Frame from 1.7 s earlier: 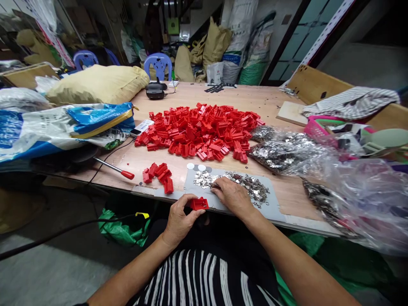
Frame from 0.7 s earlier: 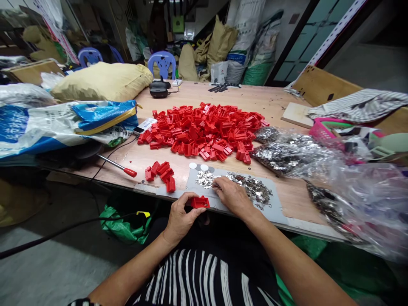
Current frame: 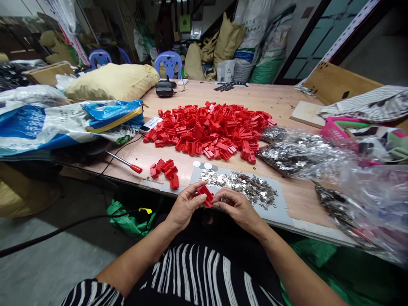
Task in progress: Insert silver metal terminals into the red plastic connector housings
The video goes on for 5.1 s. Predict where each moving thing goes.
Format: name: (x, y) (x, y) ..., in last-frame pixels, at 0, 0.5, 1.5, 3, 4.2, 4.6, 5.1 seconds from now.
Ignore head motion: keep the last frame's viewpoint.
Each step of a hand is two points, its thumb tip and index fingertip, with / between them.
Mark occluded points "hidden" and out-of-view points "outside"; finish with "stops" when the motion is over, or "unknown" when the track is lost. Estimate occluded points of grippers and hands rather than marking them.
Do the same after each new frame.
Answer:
red plastic connector housing: (206, 196) (207, 198) (202, 192) (205, 196) (207, 198) (162, 171) hidden
left hand: (207, 196)/(207, 182) (210, 198)/(210, 184) (207, 199)/(210, 186) (203, 191)/(202, 190) (203, 193)/(204, 196) (168, 172)/(169, 170) (171, 177)/(169, 168)
right hand: (214, 201)/(213, 204) (215, 204)/(213, 203) (216, 200)/(210, 199) (217, 202)/(209, 186) (218, 193)/(210, 191) (220, 193)/(213, 190) (216, 167)/(217, 162)

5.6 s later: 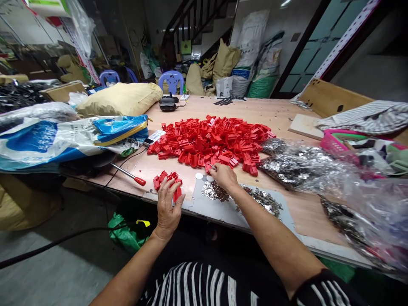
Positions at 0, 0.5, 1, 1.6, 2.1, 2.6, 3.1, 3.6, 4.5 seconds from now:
red plastic connector housing: (209, 168) (206, 211) (208, 214) (210, 215) (211, 216) (214, 219) (217, 225) (218, 228) (222, 224)
small yellow-handled screwdriver: hidden hidden hidden hidden hidden (254, 219) (239, 225) (239, 228) (242, 220)
left hand: (182, 195)/(181, 183) (210, 212)/(204, 199) (210, 217)/(204, 201) (214, 223)/(210, 207) (215, 224)/(212, 208) (212, 215)/(215, 207) (215, 216)/(218, 218) (217, 218)/(220, 221) (220, 214)/(226, 214)
right hand: (211, 169)/(212, 172) (215, 223)/(209, 220) (252, 215)/(249, 213) (249, 214)/(248, 214) (252, 215)/(248, 214) (241, 215)/(241, 216) (230, 220)/(226, 223) (230, 224)/(223, 226) (230, 220)/(236, 221)

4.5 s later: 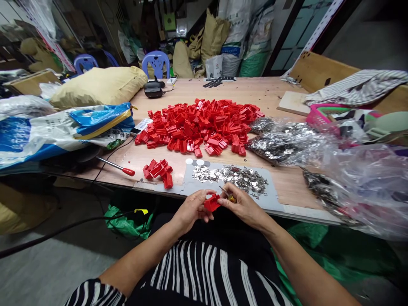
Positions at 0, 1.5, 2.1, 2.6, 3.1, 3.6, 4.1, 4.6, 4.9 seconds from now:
red plastic connector housing: (212, 202) (198, 196) (198, 195) (200, 195) (201, 190) (203, 191) (198, 190) stops
small yellow-handled screwdriver: (229, 196) hidden hidden hidden (226, 182) (218, 189) (212, 194) stops
silver metal terminal: hidden hidden hidden hidden (212, 187) (209, 197) hidden hidden hidden
left hand: (209, 193)/(215, 193) (201, 200)/(197, 190) (202, 200)/(198, 189) (203, 199)/(198, 189) (202, 189)/(201, 179) (204, 191)/(204, 178) (203, 195)/(203, 185) stops
right hand: (219, 198)/(224, 198) (223, 177)/(222, 176) (223, 177)/(222, 178) (226, 172)/(224, 172) (215, 185)/(215, 188) (210, 198)/(210, 199) (215, 196)/(208, 192) (212, 196)/(207, 196) (211, 196)/(206, 197)

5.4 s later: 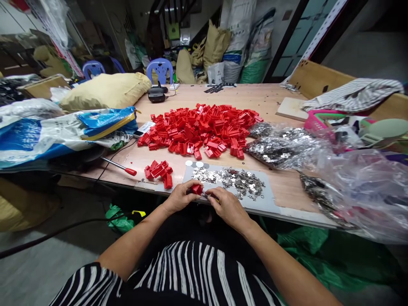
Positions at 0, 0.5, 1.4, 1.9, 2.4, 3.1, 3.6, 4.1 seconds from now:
left hand: (201, 197)/(202, 186) (204, 197)/(203, 185) (205, 197)/(203, 187) (198, 194)/(204, 183) (198, 194)/(203, 183) (199, 194)/(202, 185) (200, 187)/(197, 180) (194, 185)/(200, 187)
right hand: (210, 197)/(205, 195) (210, 195)/(211, 195) (208, 190)/(209, 190) (209, 197)/(204, 195) (209, 196)/(203, 195) (206, 195)/(202, 196) (215, 191)/(209, 184) (208, 196)/(200, 184)

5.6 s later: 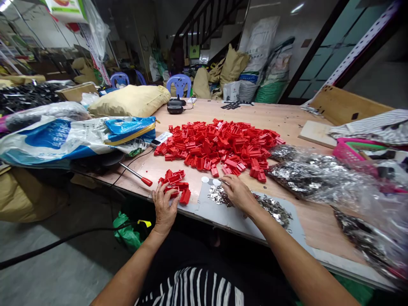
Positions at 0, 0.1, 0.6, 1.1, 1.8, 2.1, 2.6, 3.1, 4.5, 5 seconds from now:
red plastic connector housing: (215, 172) (215, 172) (209, 185) (214, 225) (216, 221) (217, 222) (220, 227) (223, 229) (223, 237) (216, 220)
small yellow-handled screwdriver: hidden hidden hidden hidden (248, 213) (246, 222) (249, 223) (242, 226) (240, 232) (240, 218)
left hand: (177, 195)/(177, 192) (178, 196)/(178, 192) (200, 203)/(195, 190) (221, 229)/(213, 214) (222, 229)/(215, 213) (223, 229)/(219, 212) (218, 219)/(226, 212) (221, 221)/(229, 218) (225, 224)/(229, 221) (223, 225)/(221, 214)
right hand: (222, 183)/(218, 180) (218, 179)/(214, 176) (216, 197)/(208, 191) (256, 219)/(250, 214) (240, 213)/(237, 208) (234, 219)/(231, 216) (235, 218)/(232, 218) (235, 225)/(231, 224) (229, 230)/(236, 233) (229, 215)/(229, 214)

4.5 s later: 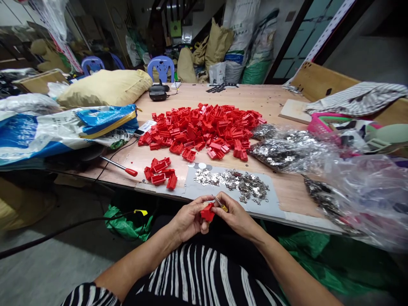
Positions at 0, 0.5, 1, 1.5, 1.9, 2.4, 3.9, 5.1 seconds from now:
red plastic connector housing: (208, 212) (201, 198) (193, 194) (193, 193) (198, 191) (202, 194) (204, 196) (200, 194)
small yellow-handled screwdriver: (222, 207) (223, 194) (221, 193) (220, 192) (218, 191) hidden (220, 198) (210, 201)
left hand: (209, 201)/(214, 198) (207, 202)/(206, 193) (197, 195)/(195, 186) (196, 192)/(193, 182) (199, 190)/(197, 181) (205, 194)/(204, 181) (207, 201)/(205, 186) (206, 201)/(208, 188)
right hand: (213, 206)/(219, 208) (213, 193)/(214, 193) (204, 182)/(204, 181) (211, 181)/(210, 181) (208, 190)/(208, 193) (213, 199)/(208, 203) (216, 200)/(212, 199) (215, 201)/(209, 201)

